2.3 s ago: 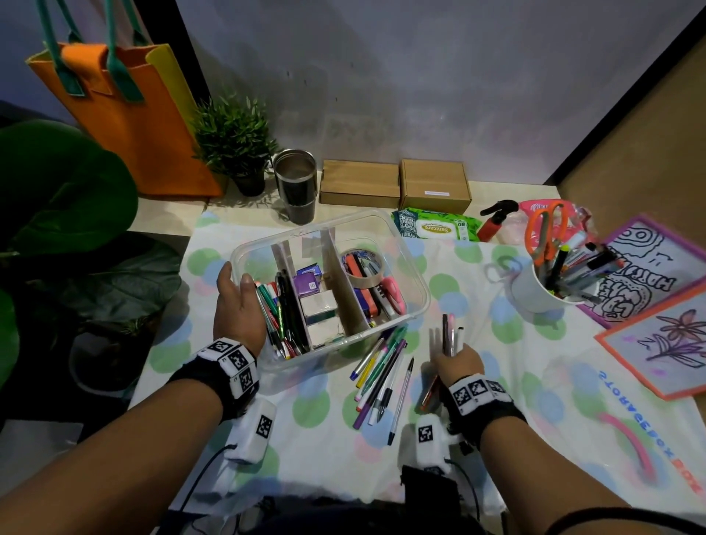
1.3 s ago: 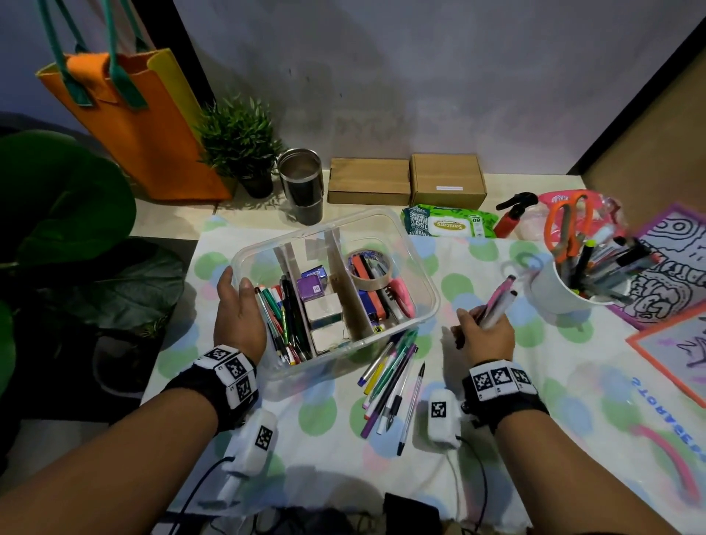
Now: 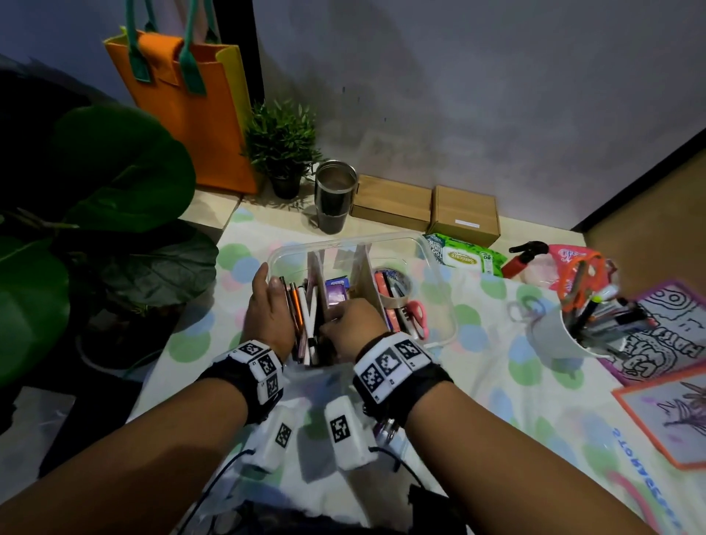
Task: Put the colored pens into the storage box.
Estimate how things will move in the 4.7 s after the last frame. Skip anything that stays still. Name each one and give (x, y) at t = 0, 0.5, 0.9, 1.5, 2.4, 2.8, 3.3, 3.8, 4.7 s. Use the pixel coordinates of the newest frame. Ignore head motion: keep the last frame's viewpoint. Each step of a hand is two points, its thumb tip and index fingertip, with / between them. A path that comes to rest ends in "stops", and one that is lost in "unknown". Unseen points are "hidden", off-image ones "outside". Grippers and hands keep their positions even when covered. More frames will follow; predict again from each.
bunch of green, purple and white pens: (386, 430) (386, 430) (386, 430) (401, 401) (411, 388) (436, 388) (445, 333) (318, 283) (295, 298)
right hand: (328, 324)/(323, 325) (457, 336)/(456, 331) (417, 408)/(432, 424) (433, 381)/(427, 389) (398, 370)/(411, 385) (436, 374)/(438, 392) (440, 310)/(444, 304) (306, 278)/(309, 273) (302, 312)/(313, 309)

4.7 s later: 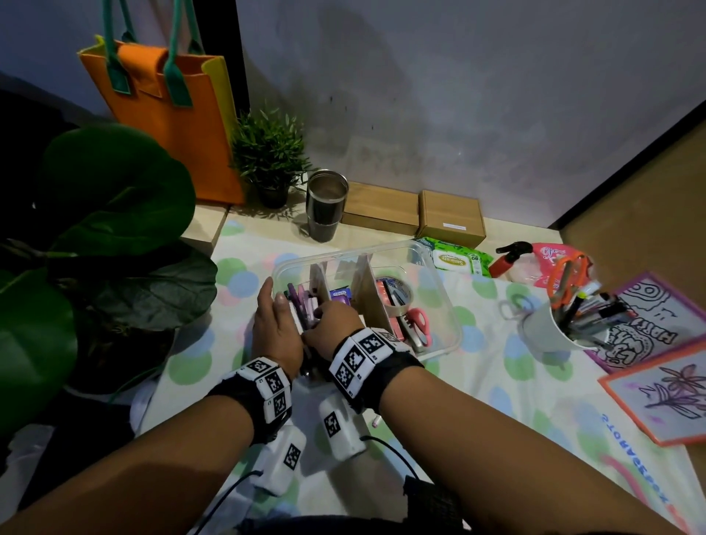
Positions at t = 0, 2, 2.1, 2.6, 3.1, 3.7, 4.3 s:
bunch of green, purple and white pens: (306, 314) (319, 330) (319, 330) (319, 330) (319, 330) hidden hidden
bunch of blue and yellow pens: hidden (416, 375) (421, 378) (517, 341) (314, 304) (311, 326) (311, 326)
clear lid with pink handle: (620, 472) (620, 472) (620, 472) (620, 472) (620, 472) (620, 472) (632, 487)
left hand: (276, 294)/(268, 276) (283, 292)/(269, 275) (284, 292)/(270, 275) (284, 291)/(271, 274) (281, 292)/(271, 275) (290, 307)/(271, 273) (296, 306)/(272, 275)
right hand: (309, 326)/(318, 322) (413, 394)/(421, 385) (423, 393)/(428, 390) (491, 341)/(486, 332) (309, 317)/(311, 313) (447, 312)/(446, 309) (524, 429)/(543, 422)

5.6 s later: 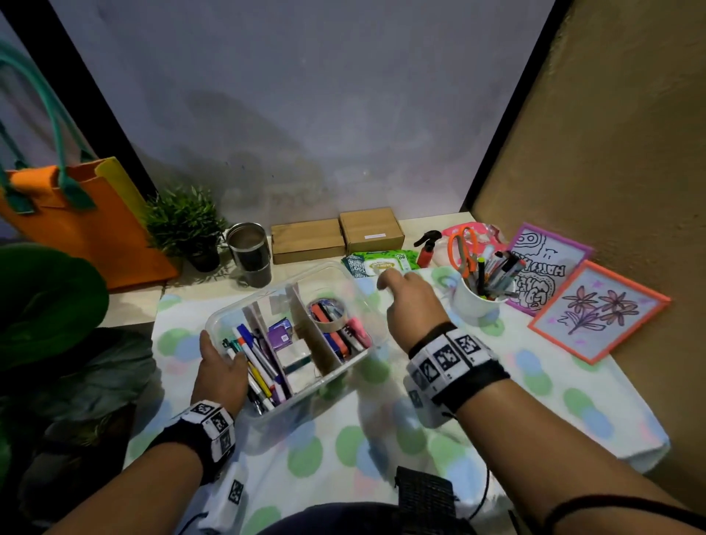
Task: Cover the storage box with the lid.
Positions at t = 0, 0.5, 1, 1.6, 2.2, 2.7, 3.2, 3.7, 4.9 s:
clear lid with pink handle: hidden (320, 219) (297, 297) (291, 331) (295, 330) (286, 409) (277, 345) (295, 306) (291, 329)
left hand: (240, 350)/(206, 327) (226, 330)/(216, 311) (231, 309)/(233, 319) (231, 337)/(206, 327) (225, 339)/(205, 333) (230, 326)/(234, 305) (240, 300)/(240, 276) (243, 324)/(215, 323) (222, 338)/(217, 347)
right hand: (407, 304)/(379, 281) (384, 210)/(393, 190) (390, 287)/(398, 268) (390, 322)/(388, 316) (385, 321)/(388, 318) (333, 311)/(340, 280) (329, 301)/(330, 307) (347, 330)/(356, 329) (383, 310)/(381, 301)

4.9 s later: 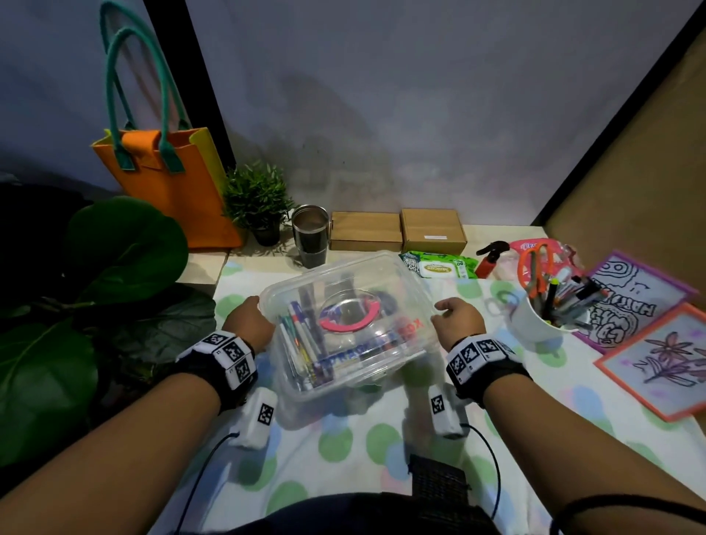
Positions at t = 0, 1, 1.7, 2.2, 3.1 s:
left hand: (277, 313)/(271, 320) (279, 332)/(266, 333) (294, 306)/(281, 270) (336, 313)/(318, 267) (337, 312)/(319, 256)
right hand: (437, 316)/(436, 306) (428, 333)/(430, 295) (406, 326)/(413, 292) (376, 379)/(398, 311) (390, 376)/(396, 310)

